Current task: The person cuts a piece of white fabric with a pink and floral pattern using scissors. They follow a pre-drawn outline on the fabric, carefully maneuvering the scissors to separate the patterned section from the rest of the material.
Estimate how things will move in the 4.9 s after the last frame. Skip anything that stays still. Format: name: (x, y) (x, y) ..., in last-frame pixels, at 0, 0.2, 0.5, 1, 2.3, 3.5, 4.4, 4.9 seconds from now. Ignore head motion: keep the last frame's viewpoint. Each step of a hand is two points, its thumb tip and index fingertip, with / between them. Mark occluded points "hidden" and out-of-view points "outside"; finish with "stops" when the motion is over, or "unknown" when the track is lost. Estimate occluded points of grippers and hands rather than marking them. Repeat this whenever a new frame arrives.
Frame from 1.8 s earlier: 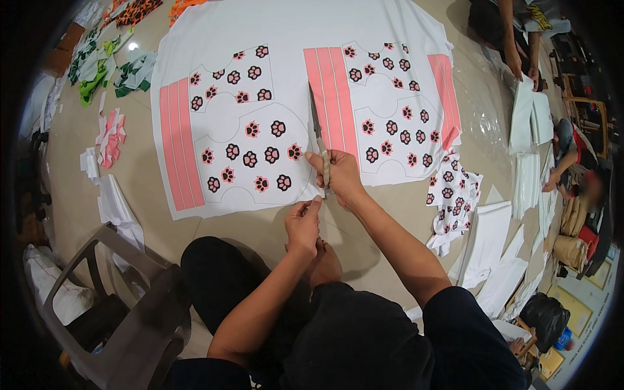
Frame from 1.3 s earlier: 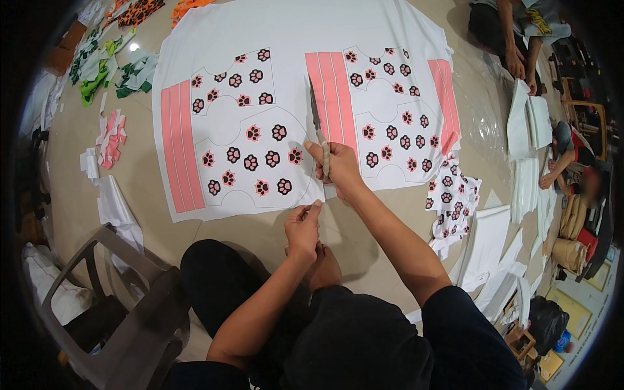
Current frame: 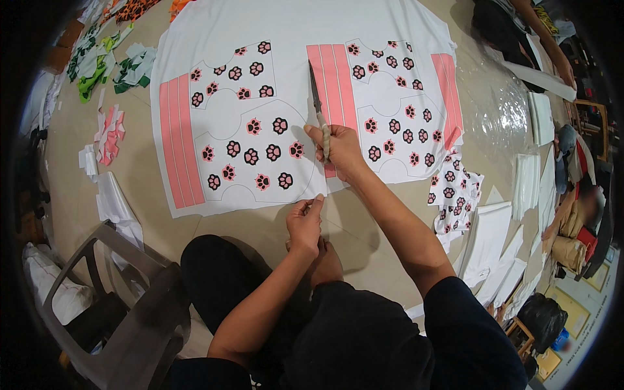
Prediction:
large tailor scissors with wrapped handles: (320, 113) (320, 109) (319, 102) (318, 93) (316, 58) (331, 82) (378, 258) (376, 117)
white fabric sheet with pink stripes and paw prints: (299, 100) (299, 101) (300, 100) (300, 99) (303, 98) (295, 96) (316, 145) (299, 142)
left hand: (321, 194)/(319, 203) (321, 194)/(319, 203) (321, 194)/(319, 204) (321, 195)/(320, 204) (321, 197)/(322, 203) (296, 193)/(297, 200) (237, 224)/(221, 225) (232, 155)/(191, 129)
right hand: (305, 127)/(320, 141) (305, 122)/(321, 138) (305, 116)/(318, 130) (303, 106)/(318, 121) (300, 61)/(311, 76) (329, 91)/(336, 107) (377, 280)/(388, 271) (373, 144)/(391, 132)

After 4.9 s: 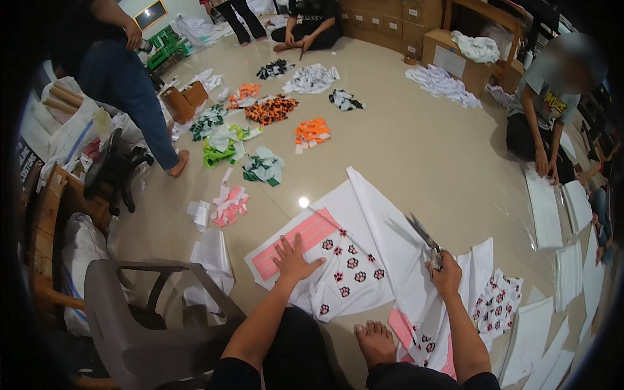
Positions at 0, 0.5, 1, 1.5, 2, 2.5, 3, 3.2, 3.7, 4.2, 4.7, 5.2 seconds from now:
large tailor scissors with wrapped handles: (431, 244) (462, 301) (439, 263) (431, 243) (423, 328) (420, 363) (404, 358) (403, 359) (403, 348) (404, 344) (408, 335) (410, 327)
white fabric sheet with pink stripes and paw prints: (375, 261) (394, 266) (396, 271) (386, 264) (393, 269) stops
left hand: (326, 261)/(296, 234) (351, 249)/(338, 218) (317, 288)/(307, 247) (292, 288)/(282, 246) (325, 302)/(333, 286) (327, 320)/(330, 311) (391, 325)/(392, 317) stops
right hand: (428, 264)/(441, 254) (451, 318)/(466, 311) (432, 285)/(448, 276) (426, 265)/(441, 256) (416, 344)/(432, 339) (407, 382)/(421, 377) (400, 376)/(397, 375) (399, 377)/(396, 375) (396, 366)/(394, 368) (395, 362)/(395, 366) (400, 352)/(404, 356) (405, 345)/(409, 349)

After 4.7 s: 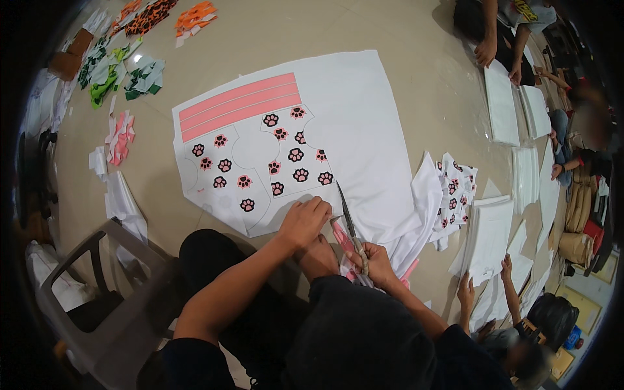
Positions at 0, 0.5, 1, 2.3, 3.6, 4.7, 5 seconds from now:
large tailor scissors with wrapped handles: (352, 230) (353, 220) (353, 219) (353, 221) (348, 206) (344, 196) (343, 196)
right hand: (346, 253)/(353, 257) (351, 244)/(356, 247) (350, 242)/(357, 247) (350, 244)/(358, 250) (345, 232)/(350, 236) (339, 221)/(346, 226) (338, 220)/(345, 223)

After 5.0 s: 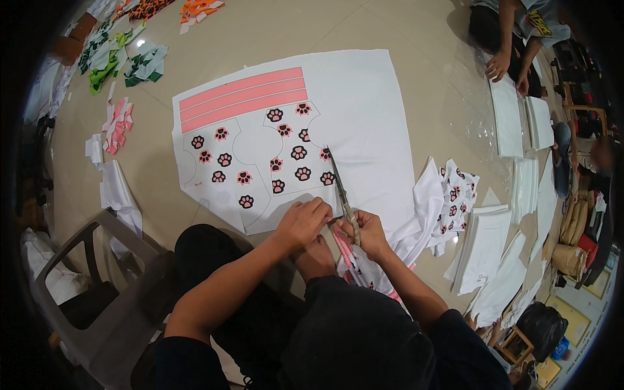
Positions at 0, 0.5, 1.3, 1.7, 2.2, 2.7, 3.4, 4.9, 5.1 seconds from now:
large tailor scissors with wrapped handles: (344, 197) (344, 198) (344, 187) (368, 172) (364, 151) (362, 152) (364, 159) (363, 169) (361, 171)
right hand: (337, 221)/(344, 224) (339, 221)/(344, 224) (340, 212)/(346, 216) (383, 192)/(392, 190) (386, 166)/(394, 160) (384, 168)/(392, 163) (382, 175)/(392, 172) (376, 188)/(386, 186) (375, 191)/(384, 189)

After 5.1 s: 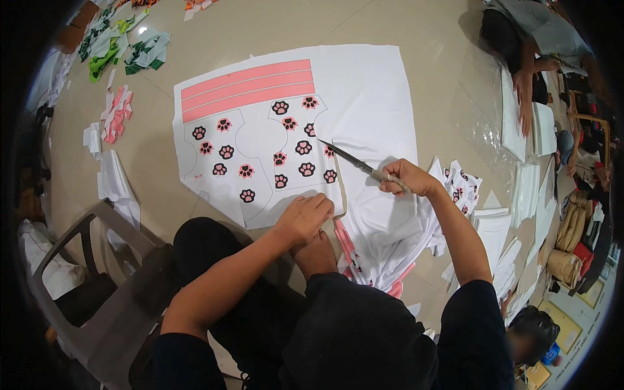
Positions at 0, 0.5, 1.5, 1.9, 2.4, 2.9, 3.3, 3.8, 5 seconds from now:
large tailor scissors with wrapped handles: (367, 169) (361, 171) (351, 173) (348, 176) (343, 178) (337, 178) (333, 176) (328, 178) (323, 177)
left hand: (326, 218)/(328, 213) (326, 219)/(328, 213) (328, 219)/(328, 214) (329, 216)/(328, 212) (329, 219)/(326, 214) (265, 146)/(240, 110) unknown
right hand: (380, 189)/(389, 188) (370, 193)/(381, 192) (356, 197)/(366, 196) (351, 200)/(360, 200) (345, 203)/(353, 206) (333, 200)/(341, 205) (328, 200)/(335, 204) (321, 200)/(328, 207) (314, 200)/(322, 207)

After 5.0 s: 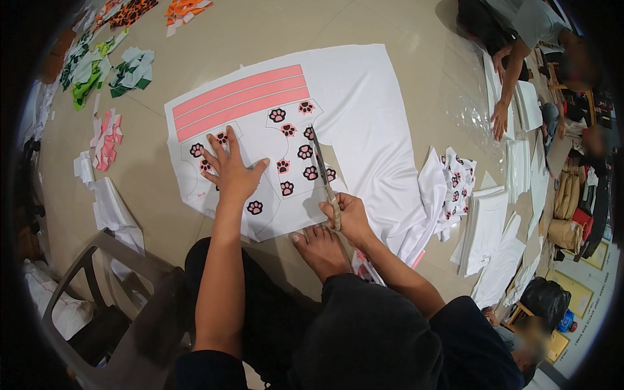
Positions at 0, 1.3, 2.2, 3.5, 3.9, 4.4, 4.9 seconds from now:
large tailor scissors with wrapped handles: (326, 179) (317, 175) (308, 170) (294, 157) stops
right hand: (320, 203)/(328, 209) (303, 196)/(310, 203) (291, 193)/(294, 202) (272, 173)/(274, 185) (272, 172)/(274, 184) (271, 166)/(271, 179) (270, 165)/(269, 178)

